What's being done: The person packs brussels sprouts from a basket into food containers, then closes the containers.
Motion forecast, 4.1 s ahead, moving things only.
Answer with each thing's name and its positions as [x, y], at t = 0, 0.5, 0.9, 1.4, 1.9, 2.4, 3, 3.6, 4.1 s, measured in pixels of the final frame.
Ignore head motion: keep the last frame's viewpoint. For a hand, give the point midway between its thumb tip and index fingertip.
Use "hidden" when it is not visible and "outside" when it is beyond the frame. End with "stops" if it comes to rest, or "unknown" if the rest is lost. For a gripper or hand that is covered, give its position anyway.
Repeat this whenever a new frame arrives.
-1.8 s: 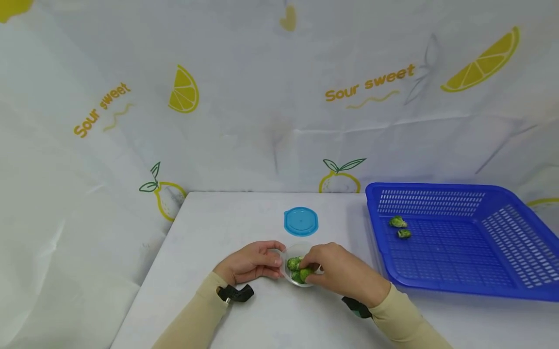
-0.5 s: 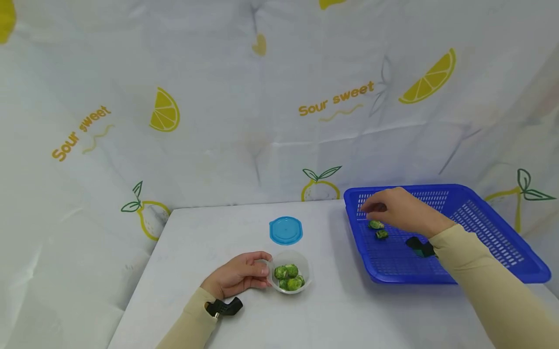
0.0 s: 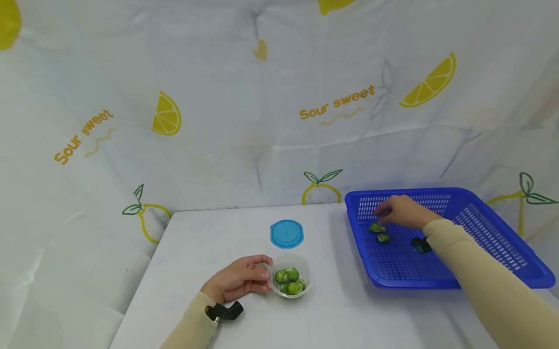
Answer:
green brussels sprout: [377, 228] [376, 227] [375, 228] [376, 224] [378, 218] [351, 218] [300, 245] [293, 261] [293, 264]
right hand: [384, 221] [381, 226] [380, 229] [383, 226] [381, 220] [355, 222] [306, 250] [298, 266] [299, 269]

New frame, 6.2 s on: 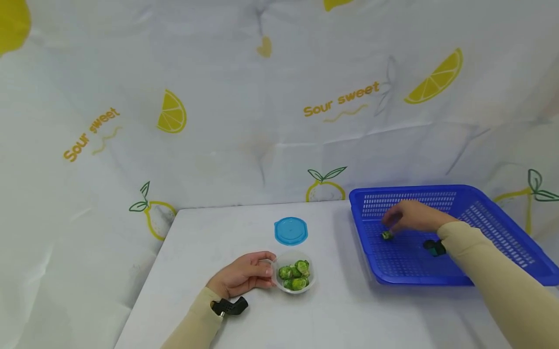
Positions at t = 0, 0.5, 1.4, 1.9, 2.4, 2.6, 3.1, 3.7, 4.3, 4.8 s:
small green brussels sprout: [387, 235] [386, 234] [387, 230] [386, 222] [365, 215] [343, 221] [304, 244] [294, 266] [294, 269] [295, 272]
right hand: [394, 230] [396, 235] [396, 233] [394, 225] [371, 219] [351, 224] [311, 248] [301, 270] [301, 272] [303, 250]

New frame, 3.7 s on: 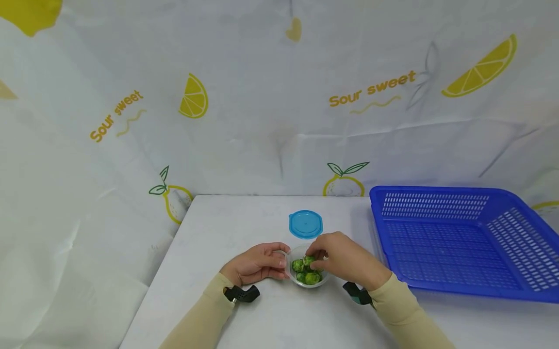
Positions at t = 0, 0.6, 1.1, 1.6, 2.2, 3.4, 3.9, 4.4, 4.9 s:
round blue lid: [306, 224] [306, 224] [306, 224] [306, 224] [307, 223] [304, 218] [305, 245] [308, 260] [308, 263]
left hand: [293, 260] [293, 260] [293, 260] [290, 245] [299, 219] [290, 219] [290, 237] [294, 250] [294, 253]
right hand: [316, 265] [316, 268] [319, 245] [331, 224] [330, 222] [333, 213] [334, 247] [334, 256] [332, 254]

